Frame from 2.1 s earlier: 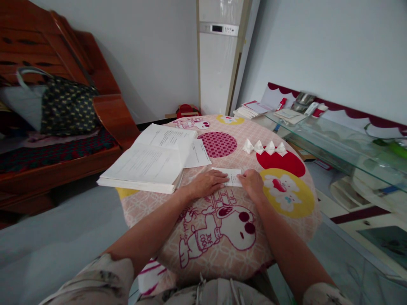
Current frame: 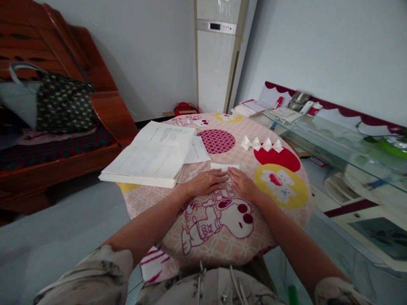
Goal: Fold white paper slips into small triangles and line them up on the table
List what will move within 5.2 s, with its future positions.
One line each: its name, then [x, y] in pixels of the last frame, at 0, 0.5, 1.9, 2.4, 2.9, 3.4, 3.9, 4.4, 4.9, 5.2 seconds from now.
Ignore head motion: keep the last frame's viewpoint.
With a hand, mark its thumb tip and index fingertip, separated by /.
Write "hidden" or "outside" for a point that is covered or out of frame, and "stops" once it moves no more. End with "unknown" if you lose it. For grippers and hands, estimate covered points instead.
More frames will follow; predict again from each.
white printed paper slip: [226, 170] [224, 173] [217, 186] [216, 185] [218, 181] [230, 176] [228, 170] [227, 164] [227, 173] [222, 189]
left hand: [222, 187]/[229, 179] [213, 188]/[219, 185] [217, 172]/[216, 175] [215, 172]/[213, 174] [215, 170]/[213, 172] [209, 166]/[207, 168] [218, 163]/[215, 165] [215, 169]/[218, 169] [222, 184]/[223, 186] [225, 179]/[228, 181]
right hand: [230, 183]/[224, 172] [229, 184]/[224, 172] [222, 174]/[224, 177] [231, 172]/[232, 176] [224, 170]/[227, 173] [237, 166]/[238, 167] [238, 163]/[239, 163] [243, 164]/[240, 164] [229, 187]/[229, 186] [233, 196]/[227, 198]

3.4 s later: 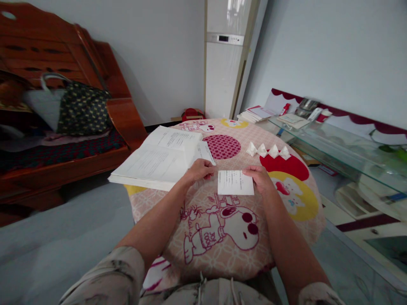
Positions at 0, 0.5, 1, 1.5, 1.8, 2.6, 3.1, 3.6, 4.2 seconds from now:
white printed paper slip: [235, 182] [233, 176] [232, 170] [232, 179] [226, 196] [230, 186] stops
left hand: [214, 171]/[212, 174] [223, 169]/[220, 170] [220, 174]/[223, 175] [227, 191]/[228, 193] [230, 186]/[233, 187] [232, 182]/[226, 187] [226, 183]/[224, 181] stops
right hand: [242, 172]/[244, 174] [243, 169]/[245, 169] [248, 171]/[246, 170] [234, 194]/[233, 192] [238, 203]/[231, 205] [240, 188]/[240, 191] [239, 192]/[235, 192] [238, 191]/[236, 186] [238, 191]/[236, 185]

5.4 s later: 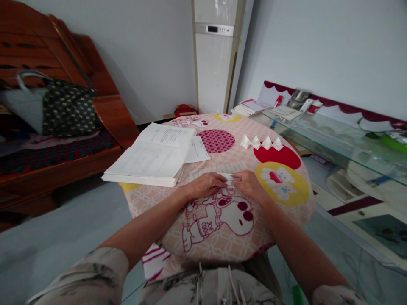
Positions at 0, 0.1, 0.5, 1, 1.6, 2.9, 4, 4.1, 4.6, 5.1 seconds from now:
white printed paper slip: [228, 180] [227, 180] [225, 178] [225, 179] [220, 179] [226, 174] [225, 167] [225, 167] [227, 173] [227, 174]
left hand: [217, 186]/[228, 189] [218, 189]/[228, 190] [218, 190]/[229, 191] [218, 190]/[228, 190] [210, 191]/[216, 194] [220, 165]/[218, 170] [227, 167]/[226, 172] [226, 166]/[227, 169] [229, 172]/[226, 178] [230, 173]/[228, 179]
right hand: [233, 183]/[231, 178] [233, 182]/[231, 177] [230, 185]/[230, 175] [238, 184]/[232, 174] [229, 182]/[224, 179] [236, 169]/[236, 174] [240, 165]/[240, 171] [239, 165]/[239, 167] stops

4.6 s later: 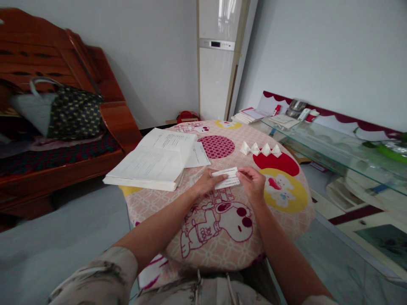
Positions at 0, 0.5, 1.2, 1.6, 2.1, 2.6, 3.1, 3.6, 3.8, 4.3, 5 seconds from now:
white printed paper slip: [227, 178] [227, 179] [230, 180] [231, 180] [226, 194] [232, 179] [232, 178] stops
left hand: [229, 177]/[226, 183] [230, 178]/[227, 185] [229, 179]/[229, 175] [227, 174]/[228, 176] [227, 182]/[220, 189] [231, 178]/[229, 181] [228, 170]/[223, 182] [232, 176]/[226, 182] [232, 176]/[224, 182] [233, 177]/[227, 184] [237, 181]/[231, 188]
right hand: [238, 173]/[238, 171] [237, 173]/[236, 173] [239, 172]/[238, 175] [239, 173]/[239, 176] [229, 185]/[230, 188] [236, 176]/[236, 179] [236, 175]/[237, 180] stops

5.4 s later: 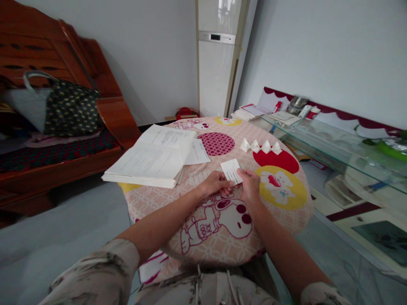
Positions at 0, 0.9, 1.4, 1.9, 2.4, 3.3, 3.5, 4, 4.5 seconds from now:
white printed paper slip: [232, 172] [231, 173] [231, 175] [235, 180] [229, 181] [229, 187] [228, 182] [220, 183] [223, 175]
left hand: [237, 183]/[233, 187] [226, 169]/[220, 173] [218, 166]/[218, 164] [229, 177]/[230, 178] [227, 174]/[226, 176] [231, 177]/[224, 181] [227, 174]/[222, 177] [223, 171]/[218, 174] [222, 166]/[219, 170]
right hand: [238, 170]/[238, 176] [236, 170]/[236, 175] [236, 172]/[236, 177] [231, 178]/[231, 182] [232, 172]/[233, 177] [232, 173]/[233, 179] [238, 168]/[237, 174] [233, 177]/[234, 181] [234, 172]/[233, 171]

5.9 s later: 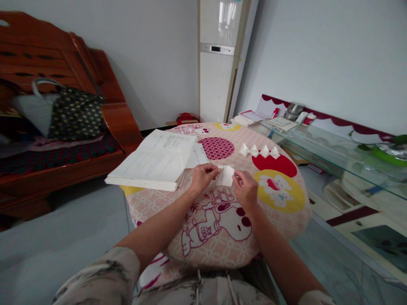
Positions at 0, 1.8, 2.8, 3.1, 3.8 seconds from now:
white printed paper slip: [225, 175] [223, 186] [226, 186] stops
left hand: [222, 169]/[218, 174] [210, 192]/[217, 196] [218, 185]/[216, 187] stops
right hand: [235, 176]/[232, 173] [225, 197]/[225, 200] [229, 202]/[225, 205] [229, 201]/[226, 205] [229, 201]/[224, 203]

